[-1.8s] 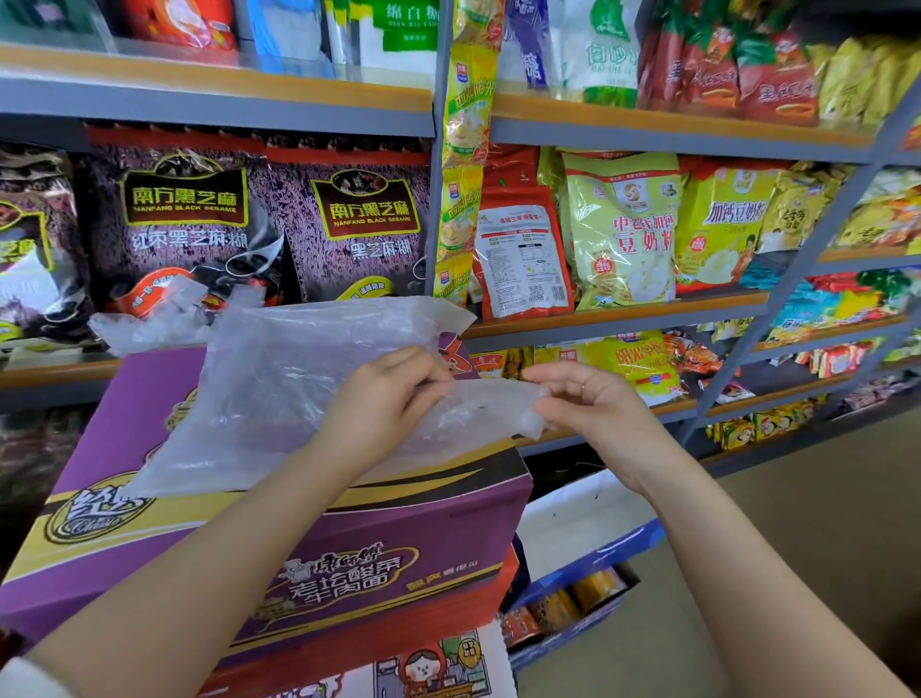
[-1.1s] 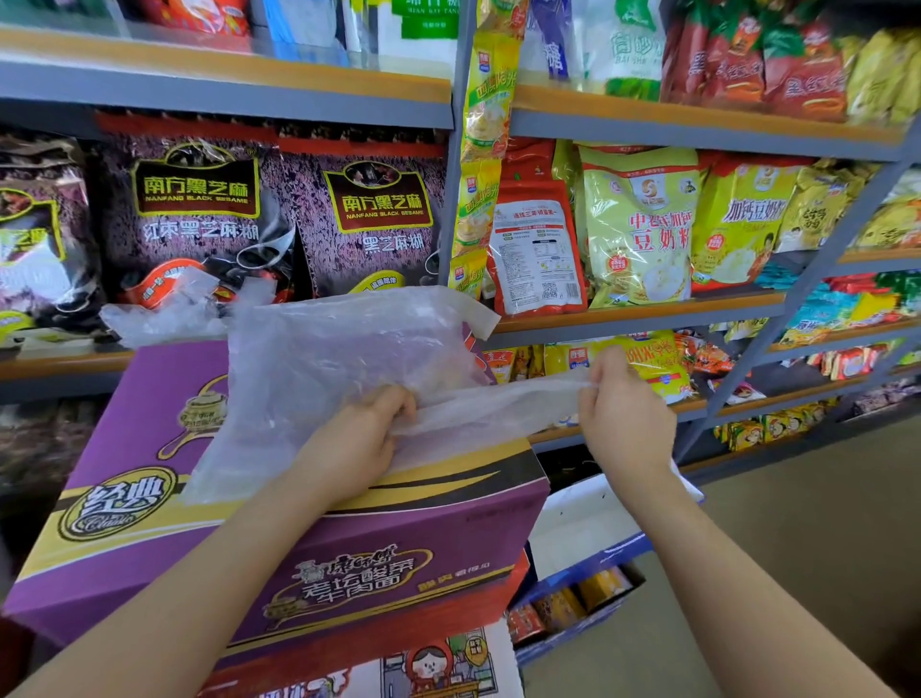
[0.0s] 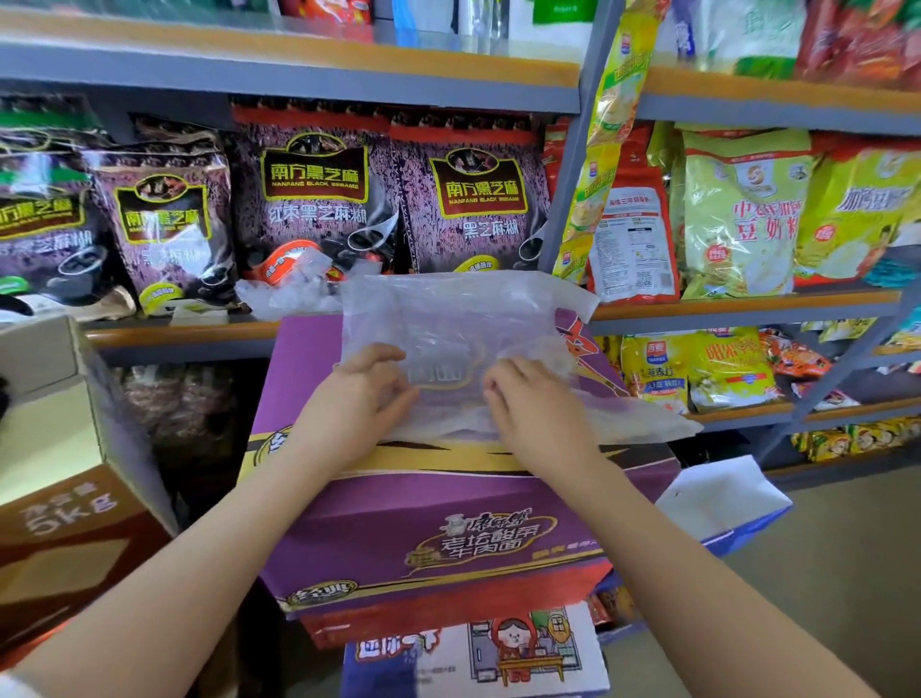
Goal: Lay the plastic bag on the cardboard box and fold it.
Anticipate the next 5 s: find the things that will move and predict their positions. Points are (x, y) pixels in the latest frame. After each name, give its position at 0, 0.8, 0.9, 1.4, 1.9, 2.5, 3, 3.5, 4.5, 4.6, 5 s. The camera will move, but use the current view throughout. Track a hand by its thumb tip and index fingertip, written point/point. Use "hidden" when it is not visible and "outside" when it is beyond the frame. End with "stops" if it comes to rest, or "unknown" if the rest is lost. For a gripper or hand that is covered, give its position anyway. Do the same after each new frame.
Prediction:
translucent white plastic bag: (458, 360) (449, 377) (453, 384) (440, 403) (457, 400) (484, 418) (456, 416) (458, 390) (483, 405) stops
left hand: (418, 393)/(404, 393) (385, 360)/(336, 347) (396, 364)/(337, 338) (363, 412)/(319, 407) (386, 432)/(309, 355) (439, 326)/(419, 294) (401, 328)/(376, 302) (502, 443)/(489, 383) (500, 511)/(416, 391) (503, 509)/(410, 390) (507, 509)/(402, 387)
right hand: (487, 386)/(487, 380) (396, 278)/(386, 280) (364, 270)/(367, 283) (313, 301)/(327, 311) (379, 333)/(382, 302) (516, 303)/(516, 310) (459, 343)/(460, 312) (504, 438)/(496, 393) (657, 430)/(677, 446) (660, 420)/(682, 437) (508, 458)/(490, 405)

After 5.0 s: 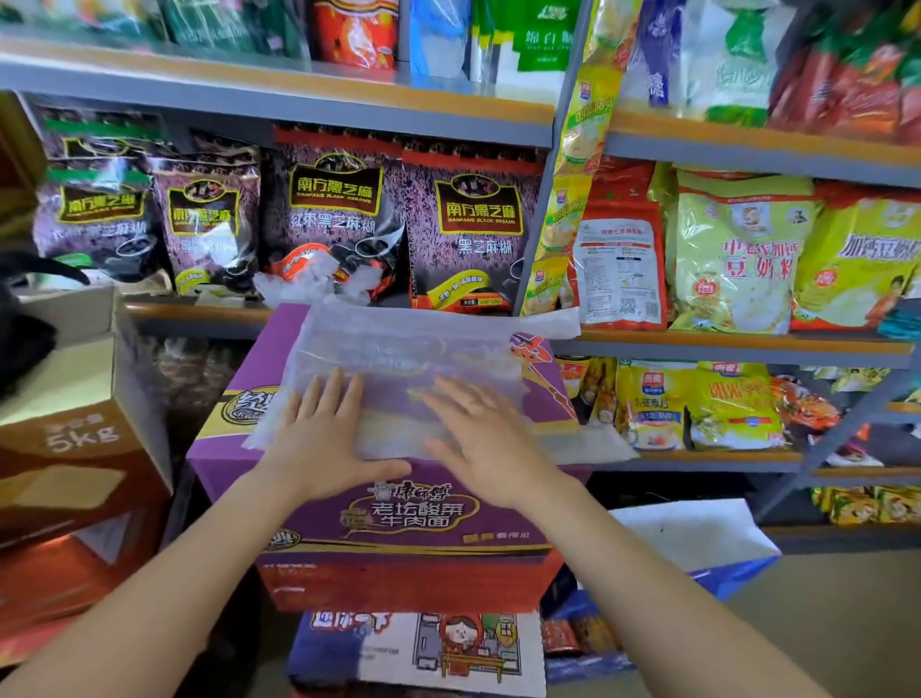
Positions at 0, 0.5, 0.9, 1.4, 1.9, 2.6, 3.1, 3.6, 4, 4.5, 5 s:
translucent white plastic bag: (410, 383) (405, 376) (402, 402) (392, 393) (402, 394) (397, 388) (414, 381) (412, 378) (416, 380) (396, 376) (424, 382)
left hand: (413, 469)/(357, 366) (310, 447)/(313, 423) (293, 397)/(295, 401) (295, 382)/(309, 382) (283, 353)/(275, 349) (266, 414)/(266, 389) (371, 376)/(341, 329) (380, 390)/(341, 331) (395, 378)/(349, 328) (385, 392)/(347, 331) (411, 381)/(384, 338)
right hand: (426, 430)/(424, 386) (478, 433)/(471, 419) (459, 430)/(488, 410) (432, 361)/(448, 368) (356, 359)/(368, 363) (351, 338)/(369, 343) (390, 349)/(421, 341) (473, 359)/(490, 350) (519, 347)/(515, 350) (416, 371)/(429, 338) (513, 355)/(515, 343)

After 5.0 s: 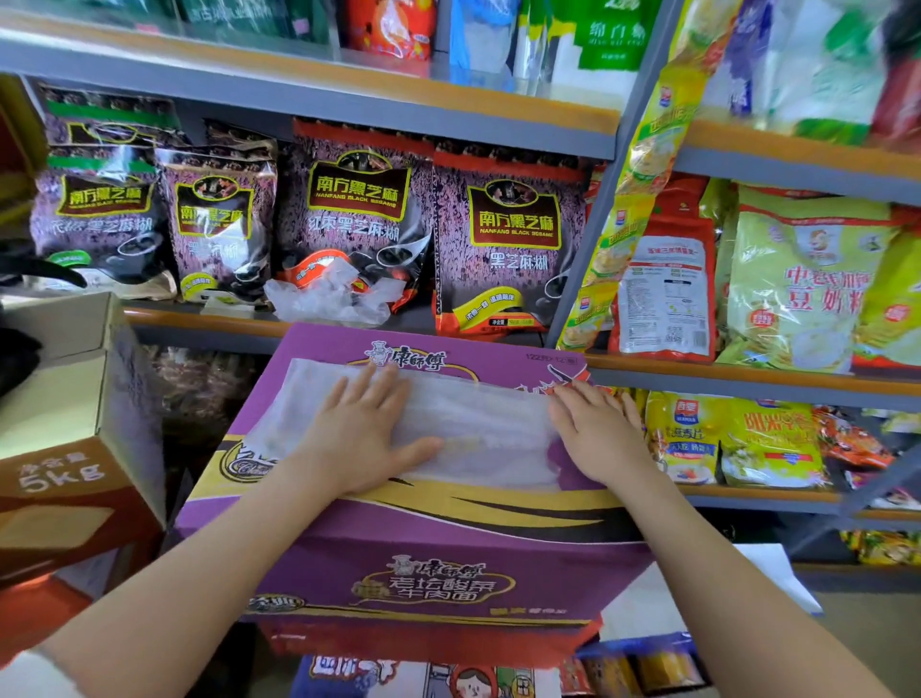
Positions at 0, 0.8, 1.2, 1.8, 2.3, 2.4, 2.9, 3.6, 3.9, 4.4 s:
translucent white plastic bag: (453, 429) (493, 401) (486, 441) (522, 449) (465, 429) (458, 431) (461, 449) (465, 431) stops
left hand: (445, 444)/(409, 373) (532, 518)/(536, 409) (547, 595)/(536, 473) (531, 497)/(560, 482) (440, 458)/(424, 473) (430, 456)/(419, 469) (476, 401)/(469, 365) (479, 471)/(465, 362) (476, 464)/(470, 362) (495, 460)/(471, 354)
right hand: (555, 400)/(555, 381) (593, 435)/(571, 419) (604, 466)/(603, 446) (603, 472)/(593, 457) (496, 380)/(503, 405) (488, 378)/(494, 397) (490, 388)/(498, 380) (525, 407)/(528, 421) (528, 423)/(530, 394) (492, 440)/(483, 394)

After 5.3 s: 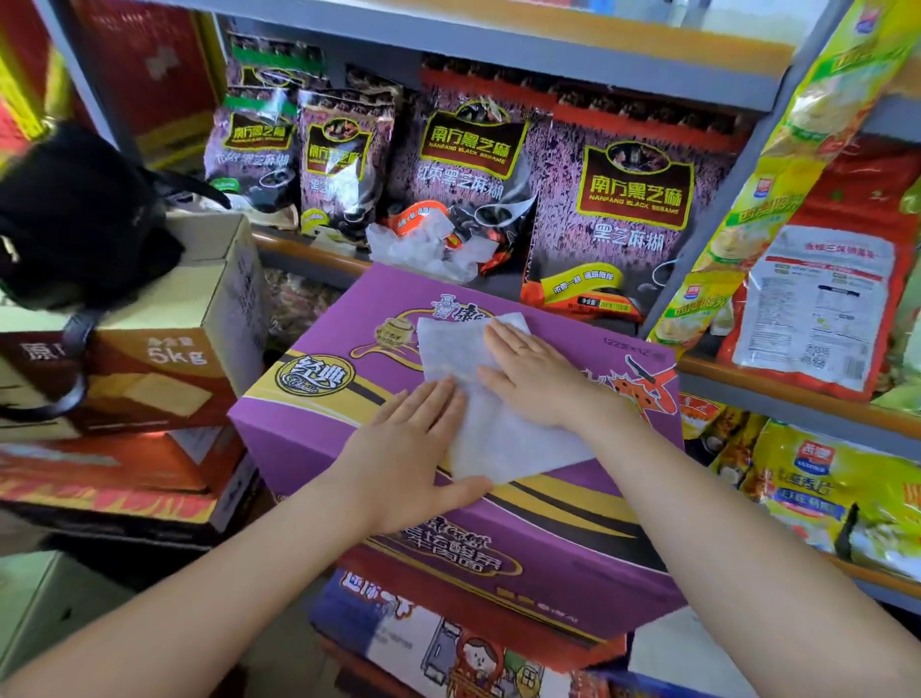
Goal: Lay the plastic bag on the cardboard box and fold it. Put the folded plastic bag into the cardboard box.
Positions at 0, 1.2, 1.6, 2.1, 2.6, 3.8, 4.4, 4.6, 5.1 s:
translucent white plastic bag: (489, 403) (494, 377) (511, 400) (509, 396) (510, 397) (509, 403) (504, 501) (572, 575) outside
left hand: (497, 490)/(470, 371) (470, 510)/(492, 395) (455, 393)/(456, 418) (467, 379)/(443, 352) (499, 422)/(496, 359) (508, 410)/(504, 350) (450, 551)/(486, 473) (491, 561)/(521, 535) outside
right hand: (478, 368)/(487, 325) (557, 425)/(548, 418) (553, 391)/(535, 387) (570, 358)/(578, 356) (572, 364)/(593, 365) (530, 391)/(537, 347) (513, 559)/(522, 442) (597, 605)/(602, 570) outside

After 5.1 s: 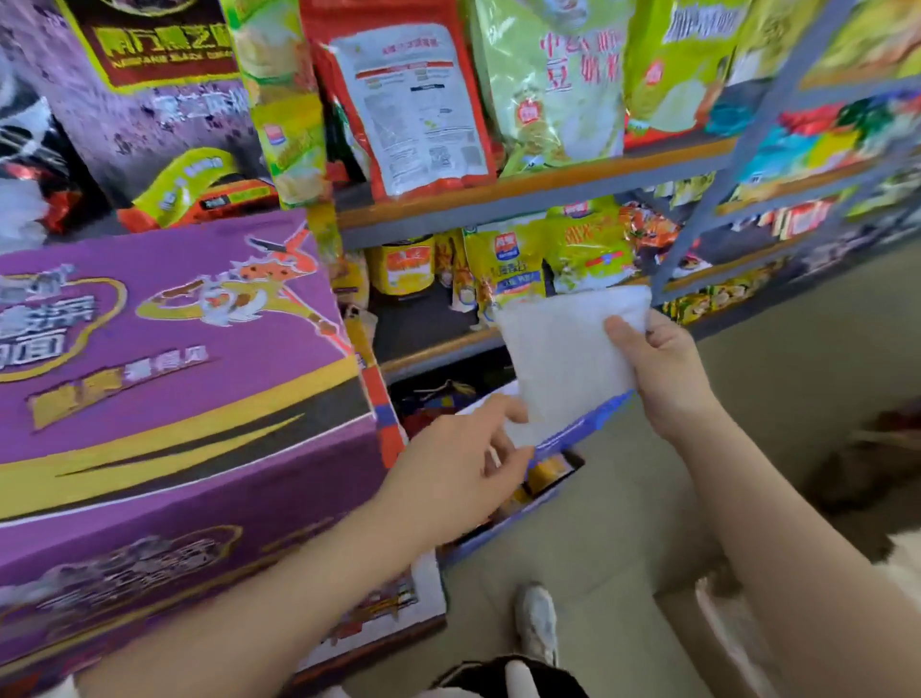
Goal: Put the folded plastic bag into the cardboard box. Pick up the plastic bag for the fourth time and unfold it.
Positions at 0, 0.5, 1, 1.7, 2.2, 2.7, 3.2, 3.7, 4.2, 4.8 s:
translucent white plastic bag: (568, 357) (576, 377) (525, 433) hidden hidden hidden hidden hidden hidden hidden
translucent white plastic bag: (17, 202) (17, 202) (17, 202) (17, 202) (17, 202) outside outside outside outside outside
left hand: (533, 445)/(531, 415) (497, 409)/(486, 405) (459, 431)/(458, 422) (482, 285)/(463, 295) (7, 211)/outside outside outside outside outside outside
right hand: (605, 323)/(594, 324) (589, 359)/(588, 362) (535, 419)/(542, 422) (516, 270)/(521, 277) (164, 187)/(181, 203) outside outside outside (84, 136)/(12, 169) outside

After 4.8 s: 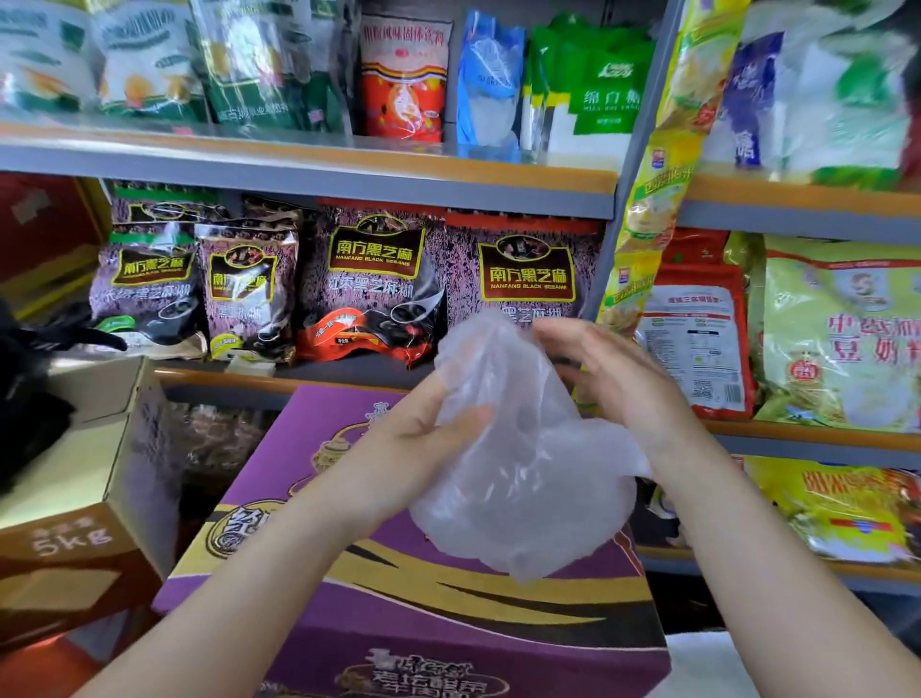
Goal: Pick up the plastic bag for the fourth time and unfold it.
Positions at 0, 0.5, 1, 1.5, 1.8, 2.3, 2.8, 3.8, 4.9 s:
translucent white plastic bag: (521, 453) (507, 478) (501, 548) (556, 588) (554, 649) (506, 636) (562, 621) (465, 572) (377, 518)
left hand: (495, 407)/(515, 357) (486, 430)/(502, 380) (449, 438)/(458, 467) (420, 579)/(444, 548) (556, 496)/(531, 457) (447, 450)/(467, 470) (428, 473)/(436, 463) (356, 439)/(346, 431) (360, 389)/(383, 381)
right hand: (564, 334)/(527, 324) (574, 368)/(582, 329) (599, 387)/(585, 383) (611, 436)/(595, 433) (536, 462)/(520, 446) (601, 537)/(601, 546) (580, 422)/(580, 458) (418, 432)/(418, 427) (506, 420)/(489, 420)

